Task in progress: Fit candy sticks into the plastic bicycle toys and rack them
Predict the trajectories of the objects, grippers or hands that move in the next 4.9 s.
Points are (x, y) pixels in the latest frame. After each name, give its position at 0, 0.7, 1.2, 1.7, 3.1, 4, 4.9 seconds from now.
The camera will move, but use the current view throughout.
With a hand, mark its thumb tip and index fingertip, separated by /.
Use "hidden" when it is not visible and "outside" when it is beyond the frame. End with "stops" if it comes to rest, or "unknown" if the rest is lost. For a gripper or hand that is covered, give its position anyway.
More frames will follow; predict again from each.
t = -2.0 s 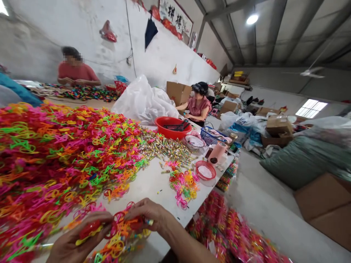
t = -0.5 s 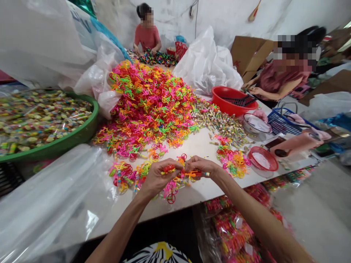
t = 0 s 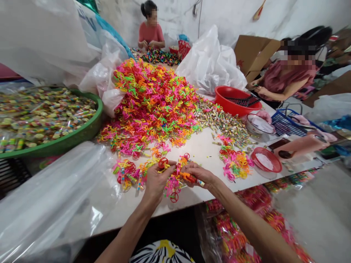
yellow toy bicycle with red wheels: (162, 165) (159, 161) (155, 161) (152, 162) (158, 170) (157, 155) (165, 161)
left hand: (176, 165)/(175, 162) (171, 162)/(169, 159) (169, 162)/(166, 158) (165, 162)/(163, 159) (165, 168)/(169, 163) (165, 154)/(165, 153) (180, 162)/(177, 160)
right hand: (183, 172)/(183, 176) (173, 172)/(171, 171) (177, 166)/(176, 172) (173, 169)/(173, 174) (171, 163)/(171, 167) unknown

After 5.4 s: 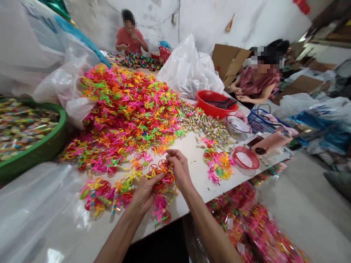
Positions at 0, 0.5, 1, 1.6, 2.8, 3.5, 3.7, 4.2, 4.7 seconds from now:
yellow toy bicycle with red wheels: (154, 174) (151, 174) (152, 174) (153, 176) (148, 163) (149, 172) (152, 175) (160, 182) hidden
wrapped candy stick: hidden hidden hidden hidden (186, 131) (160, 170) (161, 173) (167, 183) hidden
left hand: (165, 175)/(164, 170) (166, 174)/(164, 171) (168, 173)/(166, 170) (166, 177)/(165, 173) (158, 173)/(157, 169) (155, 173)/(156, 170) (156, 177)/(157, 173) (165, 184)/(170, 181) (145, 159)/(151, 155)
right hand: (171, 160)/(168, 154) (174, 175)/(171, 166) (173, 173)/(171, 167) (171, 174)/(170, 174) (187, 134)/(185, 133) (164, 168)/(164, 169) (165, 172)/(165, 171) (170, 182)/(171, 181) (182, 144)/(180, 145)

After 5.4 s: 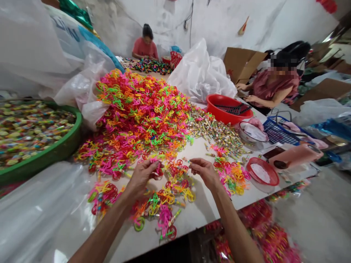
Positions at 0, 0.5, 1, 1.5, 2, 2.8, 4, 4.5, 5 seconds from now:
pink toy bicycle: (156, 167) (165, 184) (165, 187) (165, 190) (162, 186) hidden hidden hidden hidden
wrapped candy stick: (187, 161) (179, 181) (177, 188) (176, 189) (168, 185) hidden hidden hidden hidden
green toy bicycle: hidden hidden hidden hidden hidden hidden (159, 163) (167, 167) (170, 176)
wrapped candy stick: hidden hidden hidden hidden hidden hidden (195, 139) (182, 163) (179, 179)
left hand: (160, 162)/(161, 166) (167, 182)/(167, 183) (170, 187)/(167, 190) (169, 185)/(166, 189) (163, 176)/(161, 185) (143, 164)/(147, 168) (162, 165)/(160, 167) (169, 170)/(169, 169) (173, 181)/(174, 178)
right hand: (191, 164)/(189, 161) (183, 181)/(182, 178) (183, 188)/(181, 184) (181, 193)/(179, 188) (169, 190)/(165, 191) (194, 141)/(192, 139) (192, 140)/(191, 142) (185, 164)/(181, 163) (183, 181)/(179, 176)

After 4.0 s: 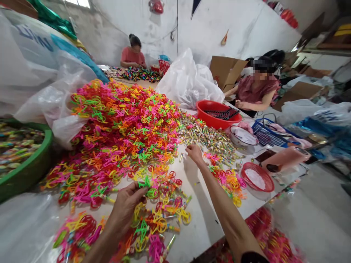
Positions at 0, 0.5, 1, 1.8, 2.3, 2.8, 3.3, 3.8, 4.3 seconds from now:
green toy bicycle: (145, 184) (154, 188) (159, 201) (164, 200) (164, 200) (164, 200) hidden hidden hidden
wrapped candy stick: (186, 149) (173, 180) (169, 203) hidden hidden hidden hidden hidden hidden
yellow toy bicycle: hidden hidden hidden hidden hidden (135, 175) (163, 188) (170, 186) (170, 197)
wrapped candy stick: hidden hidden hidden hidden hidden hidden (197, 150) (182, 186) (177, 200)
left hand: (149, 187)/(147, 188) (157, 193)/(157, 190) (161, 208)/(163, 202) (147, 190)/(150, 191) (137, 180)/(142, 175) (141, 176)/(142, 178) (167, 194)/(165, 197) (174, 192)/(173, 191) (173, 204)/(175, 200)
right hand: (184, 150)/(183, 152) (176, 182)/(172, 180) (174, 206)/(169, 199) (176, 199)/(172, 194) (191, 146)/(187, 144) (202, 161)/(196, 156) (198, 153)/(197, 154) (185, 186)/(181, 185) (180, 205)/(178, 198)

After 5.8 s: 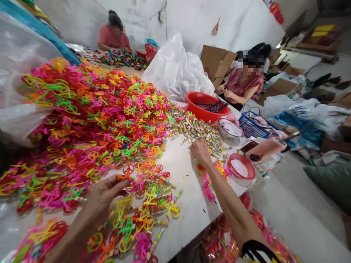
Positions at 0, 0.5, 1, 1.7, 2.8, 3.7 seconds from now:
orange toy bicycle: (125, 176) (150, 190) (152, 198) (149, 206) hidden hidden
wrapped candy stick: (191, 148) (160, 192) (161, 204) (156, 215) hidden hidden
light orange toy bicycle: hidden hidden hidden hidden (144, 164) (149, 181)
left hand: (131, 181)/(131, 183) (155, 195)/(157, 194) (157, 207)/(160, 205) (153, 216)/(156, 215) (141, 168)/(144, 165) (154, 191)/(156, 179)
right hand: (194, 147)/(191, 146) (163, 194)/(160, 189) (165, 203)/(162, 200) (159, 216)/(157, 210) (179, 152)/(177, 151) (163, 184)/(159, 180)

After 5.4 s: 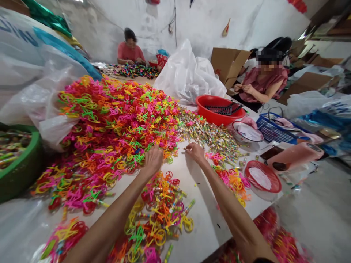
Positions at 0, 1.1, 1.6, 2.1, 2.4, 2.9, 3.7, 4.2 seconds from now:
yellow-orange toy bicycle: (163, 153) (162, 200) (162, 210) (165, 187) (165, 187) (165, 187) hidden hidden
wrapped candy stick: (185, 150) (171, 209) (168, 222) hidden hidden hidden hidden hidden
pink toy bicycle with green wheels: hidden hidden hidden (152, 173) (139, 171) (149, 181) (166, 209) (170, 216)
wrapped candy stick: hidden hidden hidden hidden hidden (190, 147) (173, 202) (177, 209)
left hand: (163, 157)/(164, 156) (165, 215)/(165, 201) (164, 223)/(164, 213) (151, 176)/(155, 176) (141, 171)/(142, 174) (153, 183)/(154, 183) (167, 207)/(171, 202) (173, 215)/(176, 207)
right hand: (188, 151)/(186, 150) (175, 214)/(171, 204) (171, 225)/(167, 218) (186, 170)/(184, 168) (187, 137)/(185, 136) (192, 146)/(190, 144) (175, 198)/(176, 197) (182, 210)/(178, 204)

